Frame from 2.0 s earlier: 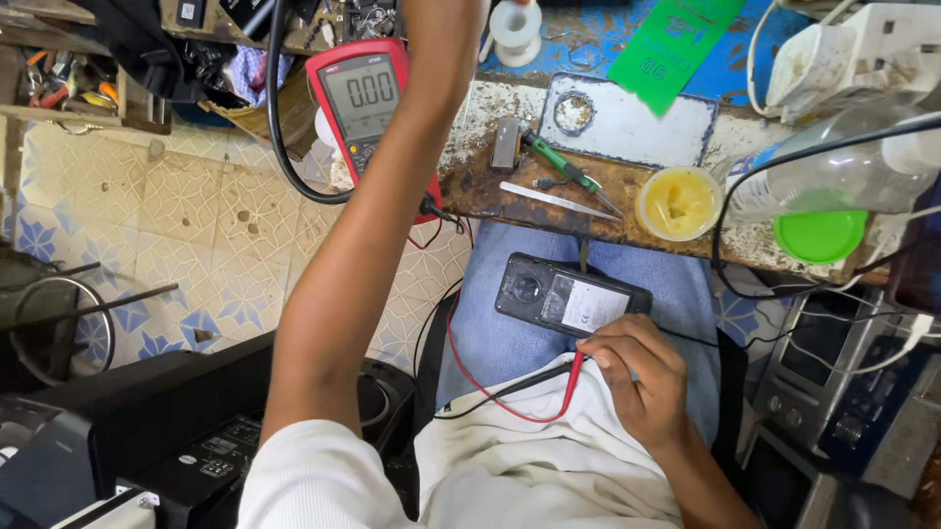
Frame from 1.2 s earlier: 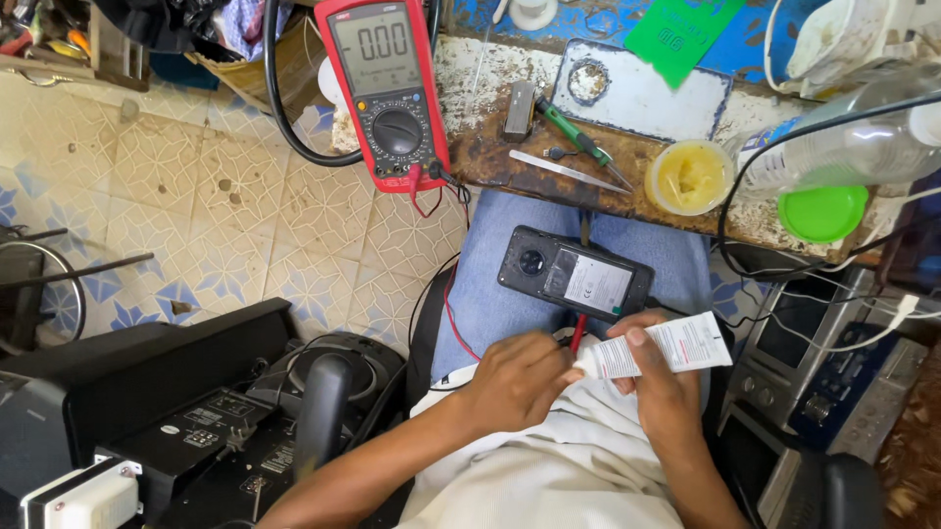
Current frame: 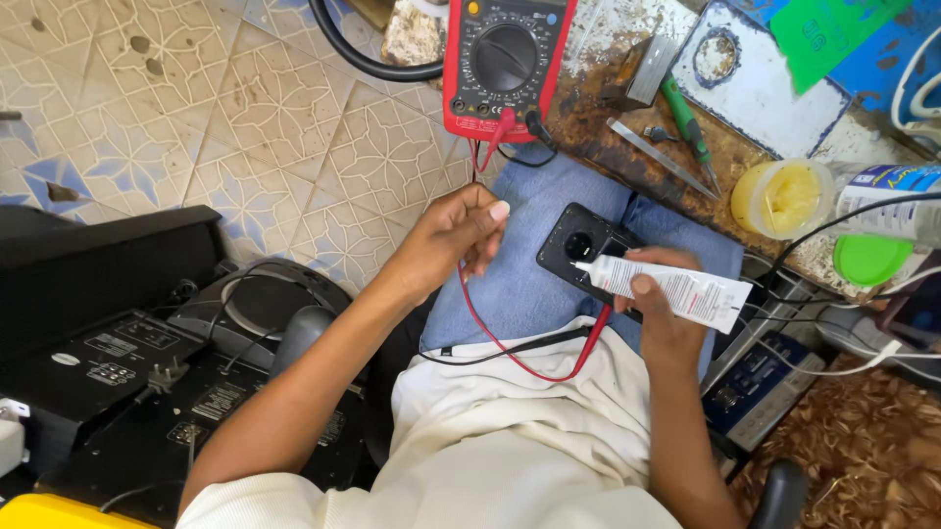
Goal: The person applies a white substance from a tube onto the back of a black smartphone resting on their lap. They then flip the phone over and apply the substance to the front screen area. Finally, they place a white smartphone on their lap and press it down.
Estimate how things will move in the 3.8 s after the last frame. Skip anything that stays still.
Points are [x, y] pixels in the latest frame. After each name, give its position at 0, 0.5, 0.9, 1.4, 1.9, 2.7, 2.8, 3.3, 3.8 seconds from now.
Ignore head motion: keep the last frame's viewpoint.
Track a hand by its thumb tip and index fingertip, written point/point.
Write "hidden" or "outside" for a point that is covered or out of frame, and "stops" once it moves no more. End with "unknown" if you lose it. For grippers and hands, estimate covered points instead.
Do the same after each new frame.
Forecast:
white glue tube: [669, 289] [645, 243] [618, 239] [612, 246] [610, 248] [620, 238] [619, 239] [623, 235] [625, 232]
right hand: [643, 278]/[634, 262] [688, 214]/[637, 236] [644, 200]/[605, 235] [627, 203]/[604, 243] [619, 207]/[603, 247] [632, 196]/[615, 236] [629, 196]/[613, 236] [636, 191]/[616, 234] [642, 191]/[617, 232]

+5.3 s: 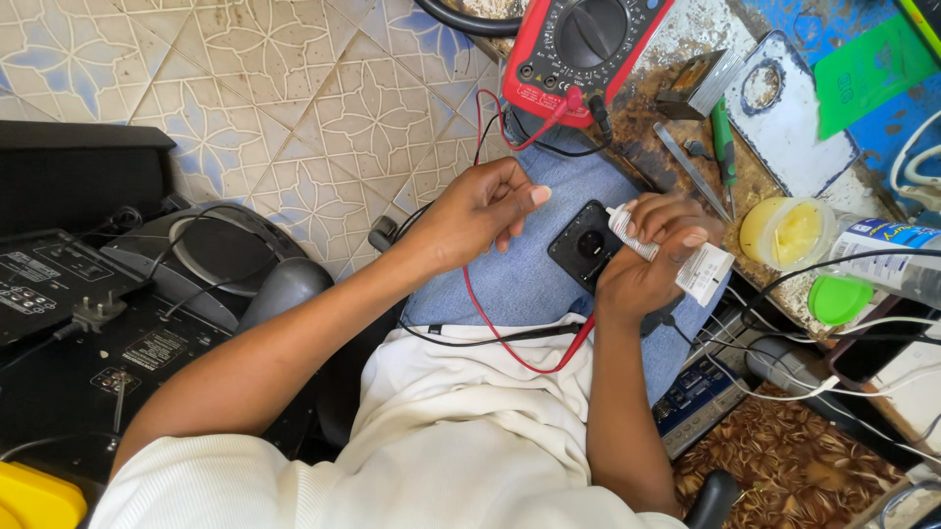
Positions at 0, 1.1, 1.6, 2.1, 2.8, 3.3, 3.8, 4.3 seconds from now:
white glue tube: [669, 250] [681, 259] [737, 304] [740, 300] [703, 281] [689, 272] [688, 269] [699, 279]
right hand: [696, 229]/[659, 238] [711, 240]/[668, 255] [788, 303]/[751, 281] [718, 270]/[740, 274] [688, 259]/[688, 240] [676, 250]/[680, 233] [675, 247]/[677, 231] [691, 252]/[691, 237]

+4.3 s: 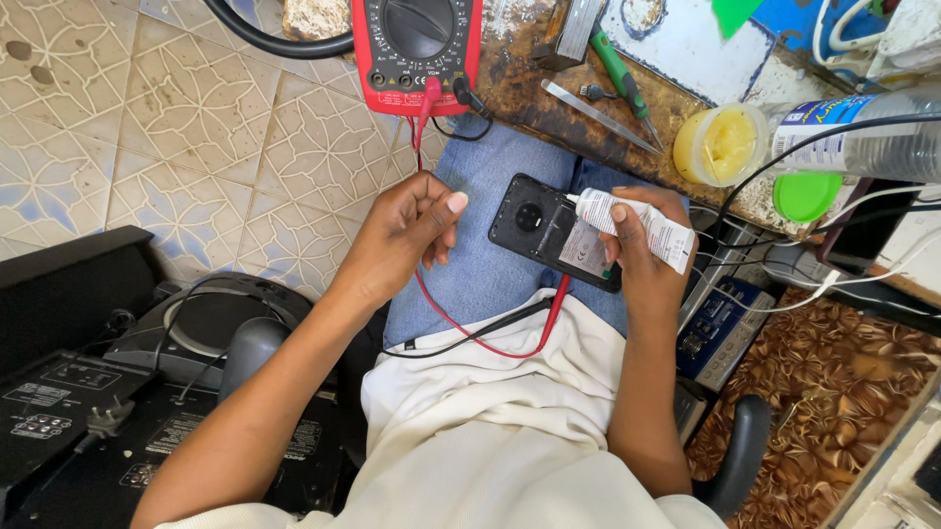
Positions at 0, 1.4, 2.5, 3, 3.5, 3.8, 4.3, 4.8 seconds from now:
white glue tube: [635, 226] [661, 238] [681, 254] [688, 258] [696, 263] [701, 266] [709, 271] [712, 277]
right hand: [618, 203]/[616, 187] [651, 216]/[647, 204] [674, 232]/[671, 218] [684, 238]/[680, 224] [691, 243]/[687, 229] [699, 246]/[694, 233] [708, 251]/[703, 238] [711, 255]/[707, 243]

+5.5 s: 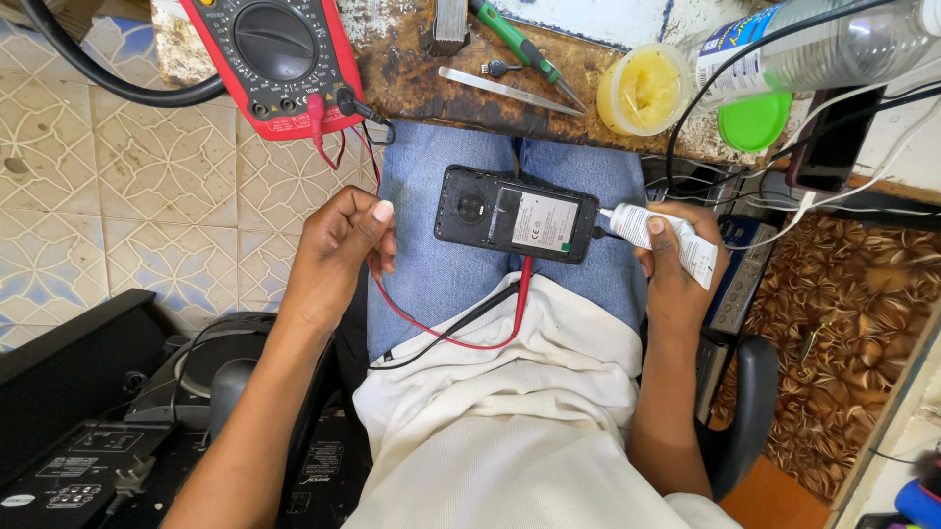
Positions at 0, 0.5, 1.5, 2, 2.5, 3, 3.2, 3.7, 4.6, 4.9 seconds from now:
white glue tube: [663, 238] [660, 246] [658, 262] [654, 271] [650, 279] [647, 285] [646, 286] [636, 286] [613, 278] [604, 274]
right hand: [657, 217]/[653, 203] [654, 224]/[649, 211] [650, 241]/[643, 230] [645, 250]/[638, 240] [643, 257]/[636, 248] [640, 264]/[633, 255] [638, 265]/[631, 257] [626, 266]/[618, 259] [603, 257]/[596, 249] [593, 253]/[586, 247]

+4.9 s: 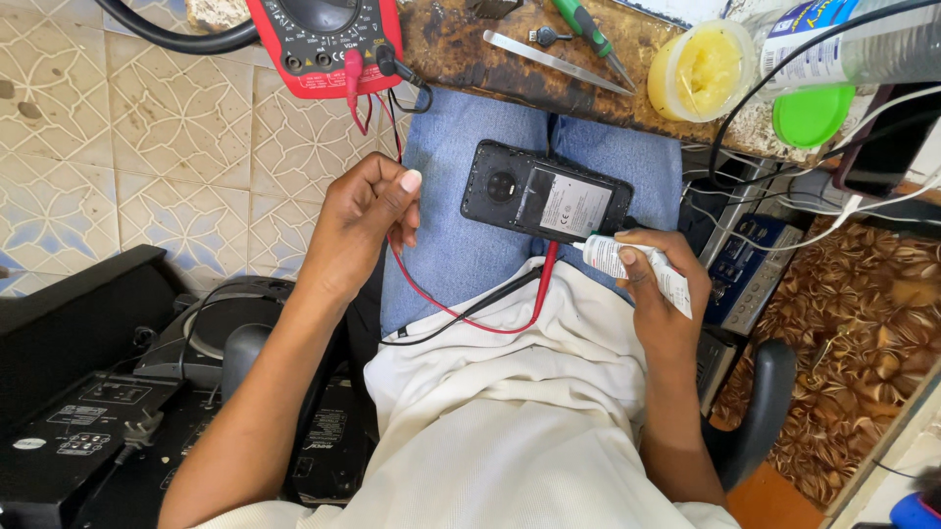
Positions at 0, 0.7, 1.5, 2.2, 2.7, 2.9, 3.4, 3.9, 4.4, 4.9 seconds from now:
white glue tube: [637, 267] [620, 264] [602, 258] [586, 255] [573, 252] [567, 251] [553, 247] [544, 243] [533, 241] [522, 239]
right hand: [627, 245]/[620, 237] [607, 243]/[600, 232] [590, 237]/[582, 230] [574, 236]/[567, 230] [559, 233]/[553, 227] [553, 231]/[548, 224] [538, 227]/[532, 220] [528, 224]/[523, 217] [516, 224]/[511, 215] [505, 220]/[500, 213]

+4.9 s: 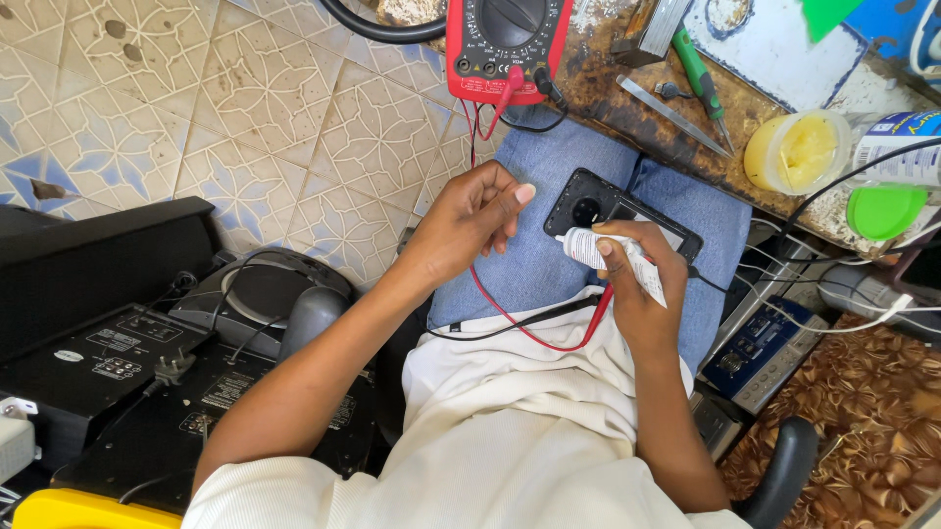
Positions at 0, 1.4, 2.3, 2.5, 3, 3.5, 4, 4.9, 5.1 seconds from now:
white glue tube: [615, 259] [610, 239] [618, 221] [620, 217] [789, 276] [766, 327] [753, 337] [788, 349] [810, 360]
black smartphone: [622, 217] [622, 217] [622, 217] [622, 217] [622, 217] [622, 217] [622, 217] [617, 238] [631, 256]
small white tube cap: hidden hidden hidden hidden hidden [607, 226] [632, 174] [682, 68] [682, 68]
left hand: [528, 190]/[523, 206] [527, 193]/[522, 210] [528, 194]/[522, 211] [527, 194]/[521, 211] [550, 236]/[537, 242] [630, 240]/[630, 220] [685, 102]/[702, 84] [607, 276]/[697, 229] [619, 298]/[699, 232]
right hand: [605, 238]/[597, 232] [602, 216]/[595, 211] [611, 201]/[605, 194] [614, 197]/[606, 189] [810, 263]/[793, 244] [786, 316]/[779, 301] [773, 330]/[771, 316] [798, 337]/[790, 322] [819, 353]/[810, 330]

